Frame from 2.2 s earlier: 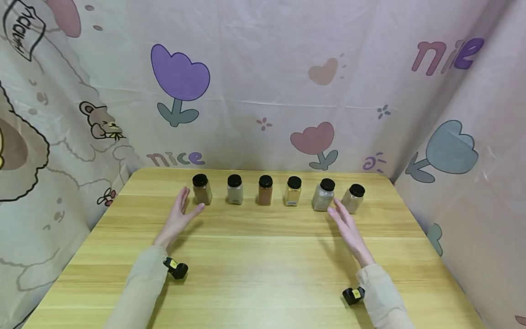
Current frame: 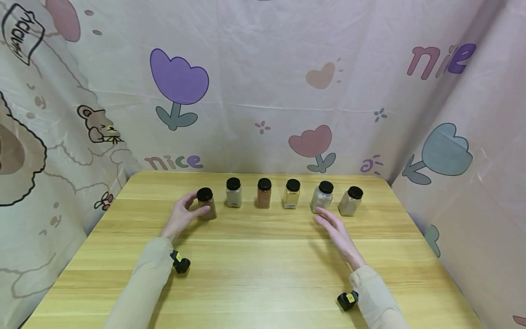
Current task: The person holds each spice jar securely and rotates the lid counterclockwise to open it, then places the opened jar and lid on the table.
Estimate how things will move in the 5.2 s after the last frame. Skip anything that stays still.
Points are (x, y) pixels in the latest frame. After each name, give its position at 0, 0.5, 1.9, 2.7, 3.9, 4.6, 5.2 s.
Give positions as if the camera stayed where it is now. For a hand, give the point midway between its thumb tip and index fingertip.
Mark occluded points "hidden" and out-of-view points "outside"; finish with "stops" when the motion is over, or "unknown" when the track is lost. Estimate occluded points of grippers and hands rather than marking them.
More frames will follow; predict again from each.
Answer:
jar of brown spice: (207, 207) (216, 214) (253, 228) (263, 231) stops
black jar lid with white liner: (205, 194) (213, 202) (253, 215) (263, 217) stops
left hand: (198, 201) (207, 210) (247, 224) (258, 227) stops
right hand: (313, 214) (308, 215) (273, 216) (256, 219) stops

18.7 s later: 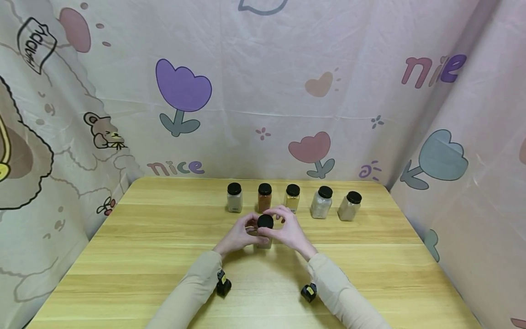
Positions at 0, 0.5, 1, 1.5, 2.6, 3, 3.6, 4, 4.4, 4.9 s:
jar of brown spice: (264, 236) (264, 236) (264, 236) (264, 235) (263, 235) (261, 235) (245, 231) (233, 227) (223, 223) (215, 216)
black jar lid with white liner: (265, 221) (265, 221) (266, 222) (268, 218) (272, 214) (273, 215) (270, 218) (265, 224) (257, 231) (247, 233)
left hand: (261, 234) (261, 234) (262, 235) (262, 235) (261, 234) (258, 234) (239, 229) (228, 225) (218, 221) (208, 215)
right hand: (255, 224) (256, 223) (255, 223) (259, 217) (264, 211) (266, 211) (263, 216) (257, 223) (251, 231) (241, 233)

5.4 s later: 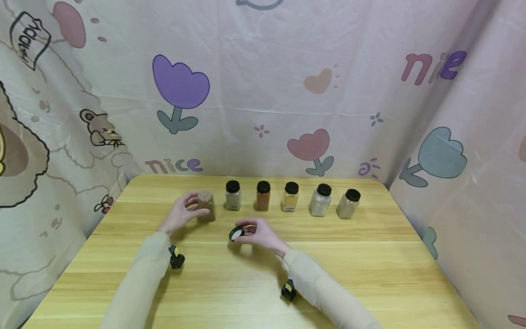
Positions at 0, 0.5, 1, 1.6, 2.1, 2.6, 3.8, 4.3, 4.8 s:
jar of brown spice: (206, 207) (204, 201) stops
black jar lid with white liner: (237, 234) (229, 234) (222, 230) (212, 225) (203, 221) stops
left hand: (198, 204) (195, 197) (194, 193) (178, 194) (169, 196) (165, 192) (199, 194) (217, 195) (223, 193)
right hand: (229, 235) (220, 235) (213, 231) (204, 226) (194, 223) (196, 221) (271, 212) (280, 211) (278, 212)

